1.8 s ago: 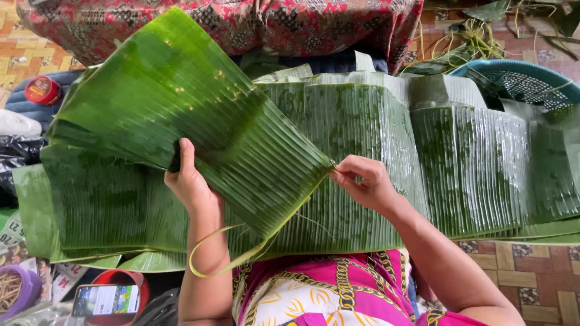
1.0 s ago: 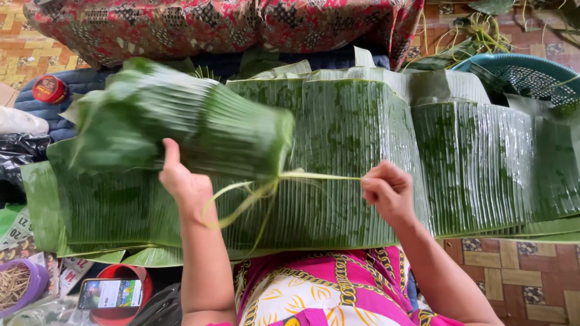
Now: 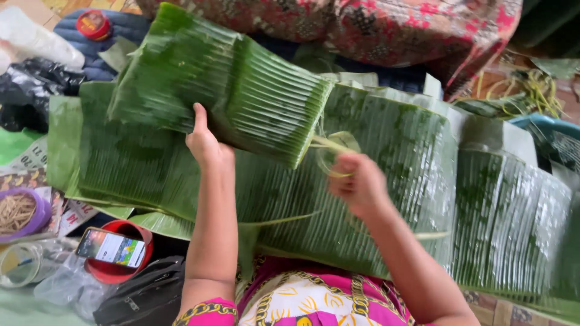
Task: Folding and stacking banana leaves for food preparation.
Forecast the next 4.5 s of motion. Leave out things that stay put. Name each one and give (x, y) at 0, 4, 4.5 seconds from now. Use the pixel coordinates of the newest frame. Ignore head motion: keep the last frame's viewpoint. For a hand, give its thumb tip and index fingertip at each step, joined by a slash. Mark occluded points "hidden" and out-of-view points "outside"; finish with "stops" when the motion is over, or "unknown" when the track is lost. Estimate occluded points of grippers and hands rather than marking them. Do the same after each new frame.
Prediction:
bunch of dark green banana leaf pieces: (217, 89) (192, 55) (192, 55)
long banana leaf: (317, 195) (339, 161) (460, 147)
left hand: (199, 105)/(202, 112) (160, 178)/(160, 177) (454, 180)/(470, 170)

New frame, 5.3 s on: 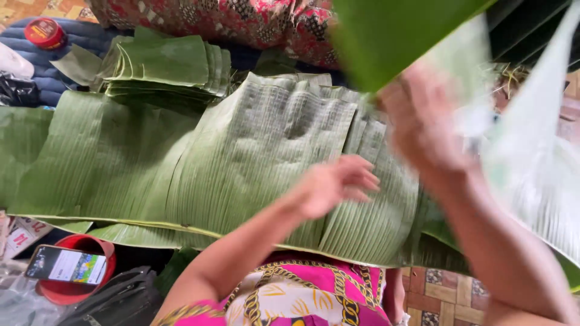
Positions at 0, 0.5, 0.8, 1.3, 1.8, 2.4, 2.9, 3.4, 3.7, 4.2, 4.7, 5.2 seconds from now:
long banana leaf: (489, 118) (355, 152) (359, 150) (366, 161) (363, 160) (409, 160) (390, 165) (389, 169) (393, 170) (399, 161) (382, 156) (399, 162)
bunch of pale green banana leaf pieces: hidden hidden hidden hidden hidden (212, 156) (209, 159) (154, 182) (152, 180) (199, 178) (220, 153) (222, 156)
left hand: (361, 177)/(370, 175) (122, 159)/(171, 147) (174, 180)/(173, 180) (159, 180)/(150, 174) (154, 212)/(142, 200) (174, 185)/(170, 188) (182, 193)/(173, 198) (157, 208)/(138, 194) (153, 191)/(149, 193) (190, 177)/(187, 181) (218, 151)/(213, 161) (212, 159)/(205, 162)
right hand: (406, 114)/(394, 99) (284, 207)/(253, 181) (307, 153)/(292, 143) (283, 131)/(264, 130) (256, 150)/(244, 141) (297, 116)/(292, 107) (226, 173)/(235, 170) (228, 161)/(221, 144) (265, 206)/(249, 168) (250, 185)/(253, 171) (238, 219)/(235, 202) (294, 182)/(283, 165)

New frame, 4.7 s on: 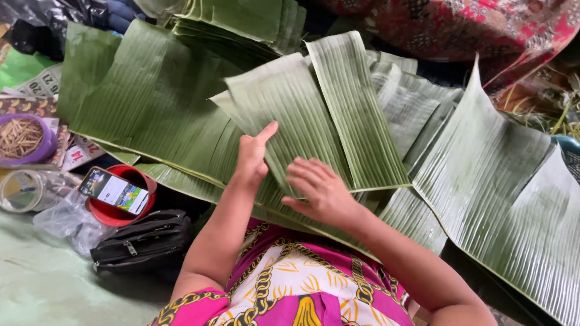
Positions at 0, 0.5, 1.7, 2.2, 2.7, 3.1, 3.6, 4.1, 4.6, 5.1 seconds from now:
long banana leaf: (471, 172) (478, 181) (418, 173) (430, 154) (448, 184) (460, 190) (454, 189) (502, 208) (506, 210) (479, 193)
bunch of pale green banana leaf pieces: (281, 122) (280, 125) (297, 122) (261, 98) (314, 123) (315, 101) (320, 99) (307, 121) (283, 75) (334, 126)
left hand: (281, 120)/(270, 128) (270, 126)/(260, 127) (286, 125)/(272, 137) (229, 99)/(236, 109) (334, 113)/(321, 126) (327, 135)/(321, 130) (326, 131)/(322, 126) (266, 102)/(264, 100) (278, 79)/(253, 79) (349, 135)/(315, 127)
right hand: (288, 196)/(290, 178) (349, 170)/(343, 151) (318, 208)/(305, 190) (382, 198)/(385, 180) (315, 219)/(314, 193) (361, 189)/(367, 190) (374, 178)/(383, 183) (360, 226)/(379, 184) (388, 237)/(385, 208) (343, 234)/(368, 182)

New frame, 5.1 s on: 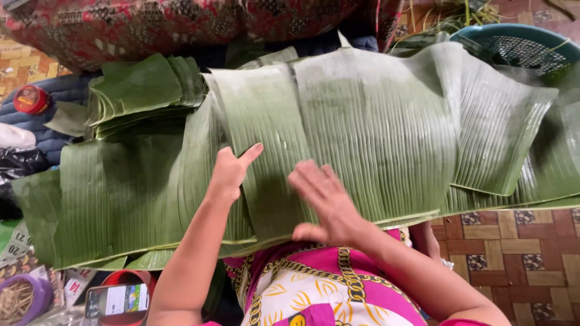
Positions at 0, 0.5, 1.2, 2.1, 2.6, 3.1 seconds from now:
long banana leaf: (381, 136) (412, 126) (367, 130) (344, 132) (350, 131) (350, 132)
bunch of pale green banana leaf pieces: (249, 145) (210, 163) (201, 127) (192, 165) (187, 153) (187, 150)
left hand: (262, 146)/(238, 154) (194, 154)/(186, 156) (214, 134)/(212, 147) (229, 177)/(200, 188) stops
right hand: (294, 235)/(291, 179) (314, 222)/(316, 174) (279, 248)/(257, 210) (281, 185)/(288, 183) (281, 181)/(290, 180) (278, 180)/(288, 180)

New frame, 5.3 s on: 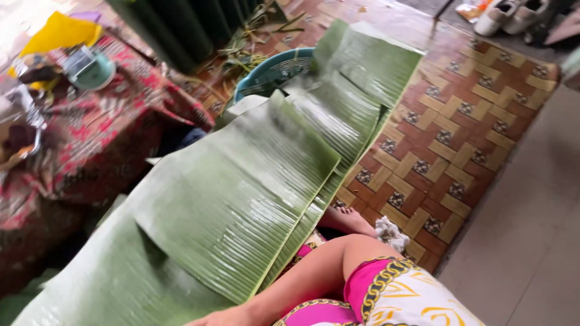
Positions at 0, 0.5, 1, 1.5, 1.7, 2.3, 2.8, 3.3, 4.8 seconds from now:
long banana leaf: hidden (228, 196) (219, 200) (225, 222) (240, 201) (237, 194) (229, 195) (225, 190) (203, 243)
bunch of pale green banana leaf pieces: hidden hidden hidden (140, 316) (141, 317) (134, 321) outside outside outside

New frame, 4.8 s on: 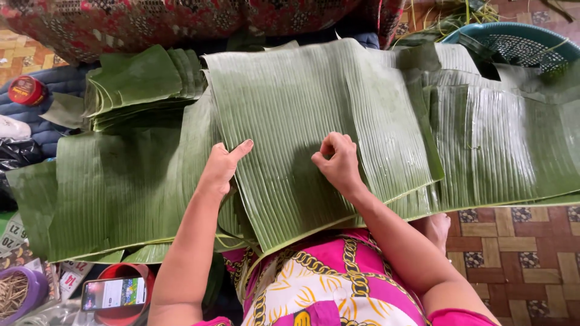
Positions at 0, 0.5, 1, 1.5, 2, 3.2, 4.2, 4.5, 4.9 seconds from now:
long banana leaf: (326, 136) (328, 137) (344, 119) (340, 116) (326, 121) (304, 138) (291, 136) stops
bunch of pale green banana leaf pieces: (227, 149) (257, 149) (239, 162) (195, 124) (230, 134) (205, 121) (191, 111) (193, 108) (179, 109)
left hand: (255, 141)/(242, 148) (248, 149)/(242, 153) (220, 135)/(203, 143) (143, 125)/(140, 131) (233, 123)/(226, 139) (240, 141)/(225, 155) (220, 140)/(209, 161) (218, 139)/(216, 155) (212, 136)/(205, 158)
right hand: (317, 155)/(326, 155) (320, 155)/(322, 150) (312, 232)/(302, 188) (331, 216)/(317, 199) (283, 239)/(269, 212) (308, 136)/(275, 139) (294, 107)/(259, 101) (295, 150)/(262, 157) (285, 235)/(265, 215)

